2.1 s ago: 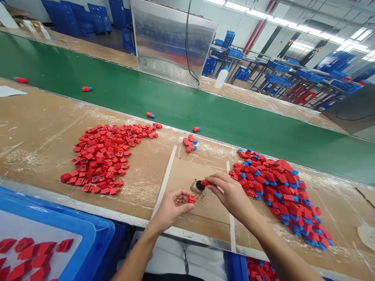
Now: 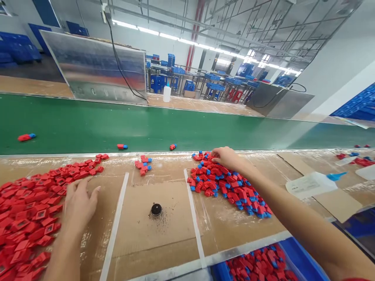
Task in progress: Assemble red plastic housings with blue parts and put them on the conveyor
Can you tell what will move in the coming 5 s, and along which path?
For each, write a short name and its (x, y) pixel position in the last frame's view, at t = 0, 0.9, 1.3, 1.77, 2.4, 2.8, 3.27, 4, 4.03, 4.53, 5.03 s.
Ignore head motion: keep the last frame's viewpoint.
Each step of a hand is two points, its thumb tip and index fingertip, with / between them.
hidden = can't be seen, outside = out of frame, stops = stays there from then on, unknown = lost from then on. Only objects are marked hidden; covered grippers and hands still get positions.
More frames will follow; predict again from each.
red housing with blue tip: (173, 147) (181, 152) (183, 190) (178, 200) (175, 204) (173, 202) (167, 220) (165, 234) (165, 234) (165, 239) (159, 237)
red plastic cap: hidden (97, 175) (118, 201) (142, 239) (144, 240) (144, 241) (147, 244) (147, 249) (147, 249) (146, 251) (147, 246)
right hand: (214, 159)/(213, 157) (176, 154)/(176, 152) (178, 193)/(177, 196) (174, 212)/(170, 206) (165, 217)/(163, 214) (163, 216)/(160, 213) (154, 237)/(149, 231) (154, 248)/(150, 251) (154, 248)/(150, 251) (153, 248)/(149, 255) (155, 244)/(150, 249)

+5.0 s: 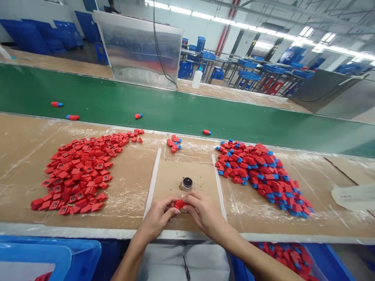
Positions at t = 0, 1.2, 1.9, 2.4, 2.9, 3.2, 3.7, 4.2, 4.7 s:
red housing with blue tip: (206, 132) (217, 128) (217, 145) (209, 178) (194, 182) (192, 184) (191, 182) (187, 196) (186, 201)
red plastic cap: hidden hidden (142, 149) (147, 183) (158, 198) (171, 199) (178, 200) (182, 204) (184, 204)
right hand: (186, 204)/(181, 206) (211, 131)/(211, 129) (218, 150)/(211, 151) (209, 179)/(201, 174) (197, 182)/(191, 178) (195, 185)/(190, 181) (195, 182)/(190, 179) (193, 199)/(187, 193) (193, 202)/(188, 197)

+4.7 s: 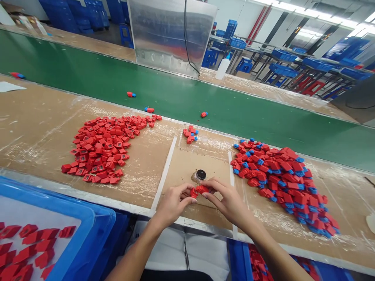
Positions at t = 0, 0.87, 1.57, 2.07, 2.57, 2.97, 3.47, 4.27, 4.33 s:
red housing with blue tip: (202, 190) (193, 198) (275, 185) hidden hidden hidden hidden hidden hidden
red plastic cap: (194, 193) (188, 198) (268, 181) hidden hidden hidden hidden hidden hidden
red housing with blue tip: (204, 115) (204, 115) (204, 115) (204, 115) (228, 107) (226, 124) (239, 181) (209, 175) (208, 175)
red plastic cap: hidden hidden hidden (147, 118) (151, 129) (161, 152) (177, 172) (188, 183) (188, 184)
left hand: (196, 199)/(200, 191) (188, 202)/(193, 202) (191, 192)/(191, 183) (153, 123)/(149, 122) (155, 128)/(154, 126) (166, 153)/(164, 147) (179, 175)/(178, 165) (192, 190)/(192, 181) (192, 190)/(192, 182)
right hand: (204, 193)/(200, 186) (198, 199)/(192, 199) (276, 180)/(272, 180) (275, 149)/(272, 150) (223, 118)/(226, 117) (217, 136)/(216, 131) (225, 179)/(225, 180) (208, 178)/(207, 175) (207, 178)/(206, 175)

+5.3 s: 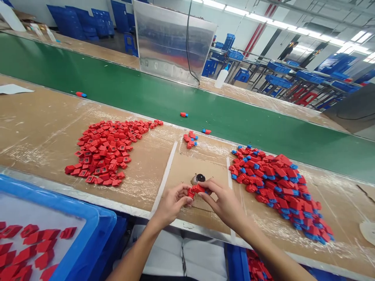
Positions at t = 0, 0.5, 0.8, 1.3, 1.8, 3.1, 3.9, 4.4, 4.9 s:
red housing with blue tip: (199, 189) (196, 196) (196, 199) (261, 182) hidden hidden hidden hidden hidden
red plastic cap: (191, 193) (190, 197) (189, 200) (248, 182) hidden hidden hidden hidden hidden
red housing with blue tip: (206, 131) (206, 131) (206, 131) (206, 131) (206, 131) (206, 131) (231, 170) (239, 167) (226, 165)
red plastic cap: hidden hidden hidden hidden hidden (181, 173) (185, 180) (186, 183) (187, 186)
left hand: (192, 198)/(196, 191) (193, 202)/(197, 198) (191, 203)/(196, 201) (188, 186)/(188, 177) (171, 126)/(162, 123) (184, 176)/(184, 166) (188, 184)/(186, 178) (190, 187)/(188, 180) (190, 191)/(189, 183)
right hand: (200, 192)/(197, 187) (199, 198)/(195, 200) (197, 199)/(196, 205) (255, 186)/(251, 182) (287, 175)/(281, 174) unknown

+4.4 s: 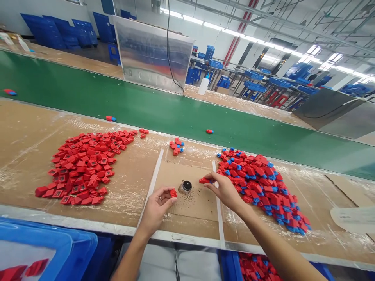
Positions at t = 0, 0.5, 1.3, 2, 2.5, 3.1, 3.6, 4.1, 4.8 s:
red housing with blue tip: (204, 180) (197, 185) (195, 190) (187, 203) (182, 204) (246, 181) hidden hidden hidden
red plastic cap: (173, 193) (174, 196) (178, 200) (177, 204) (178, 204) (254, 176) hidden hidden hidden
red housing with blue tip: (209, 131) (209, 131) (209, 131) (209, 131) (209, 131) (209, 131) (244, 116) (241, 136) (230, 189)
left hand: (177, 198)/(175, 189) (177, 202)/(177, 193) (181, 206)/(181, 198) (181, 209)/(184, 205) (181, 206)/(185, 200) (177, 197)/(179, 190) unknown
right hand: (205, 183)/(205, 181) (196, 188)/(194, 187) (192, 193)/(189, 189) (186, 205)/(181, 205) (186, 204)/(182, 205) (261, 178)/(257, 174) (240, 130)/(241, 128) unknown

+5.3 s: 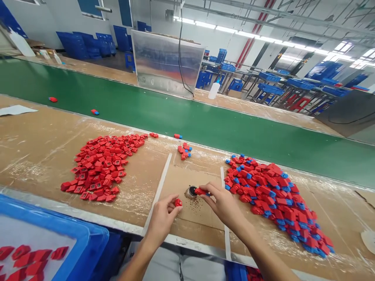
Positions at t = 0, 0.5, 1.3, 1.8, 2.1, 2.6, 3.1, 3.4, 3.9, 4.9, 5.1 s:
red housing with blue tip: (202, 191) (197, 189) (196, 189) (188, 203) (187, 206) (185, 209) (199, 210) (259, 165) hidden hidden hidden
red plastic cap: (178, 203) (187, 208) (186, 207) (186, 208) (187, 209) (185, 212) (189, 213) (244, 176) hidden hidden hidden
red housing with blue tip: (178, 136) (178, 136) (178, 136) (178, 136) (178, 136) (178, 136) (178, 136) (178, 136) (178, 136) (216, 177) (215, 185)
red plastic cap: hidden hidden hidden hidden hidden hidden hidden hidden (156, 132) (173, 188) (179, 198)
left hand: (181, 206)/(182, 196) (190, 215)/(190, 207) (188, 214)/(188, 208) (188, 215)/(190, 207) (189, 216)/(191, 209) (187, 216)/(192, 214) (190, 216)/(192, 206) (154, 162)/(151, 159) (156, 133)/(158, 131) (173, 190)/(174, 181) (180, 200)/(181, 192)
right hand: (203, 194)/(199, 192) (201, 193)/(197, 190) (202, 189)/(201, 184) (195, 208)/(192, 201) (195, 210)/(192, 204) (193, 215)/(187, 215) (201, 212)/(197, 211) (247, 178)/(244, 176) (235, 152)/(232, 152) (213, 179)/(206, 173) (211, 189)/(205, 183)

